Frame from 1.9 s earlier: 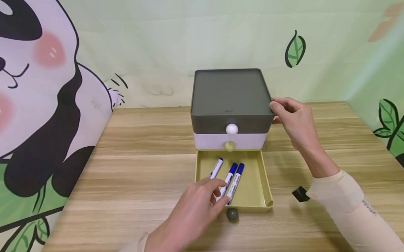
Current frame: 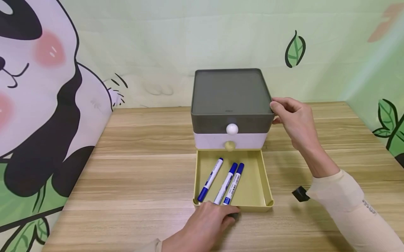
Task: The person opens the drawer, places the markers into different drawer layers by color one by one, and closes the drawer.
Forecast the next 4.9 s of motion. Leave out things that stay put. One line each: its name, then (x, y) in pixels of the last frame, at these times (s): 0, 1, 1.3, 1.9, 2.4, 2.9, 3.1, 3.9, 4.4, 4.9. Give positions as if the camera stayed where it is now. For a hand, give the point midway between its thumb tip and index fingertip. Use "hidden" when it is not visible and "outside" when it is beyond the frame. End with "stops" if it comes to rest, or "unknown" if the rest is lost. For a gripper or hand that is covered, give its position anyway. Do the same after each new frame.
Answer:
yellow plastic drawer with dark knob: (234, 181) (232, 175) (232, 172) (231, 167) (230, 163) (230, 160) (230, 159) (230, 156) stops
left hand: (233, 209) (232, 197) (231, 192) (229, 179) (229, 171) (228, 164) (228, 162) (223, 157) stops

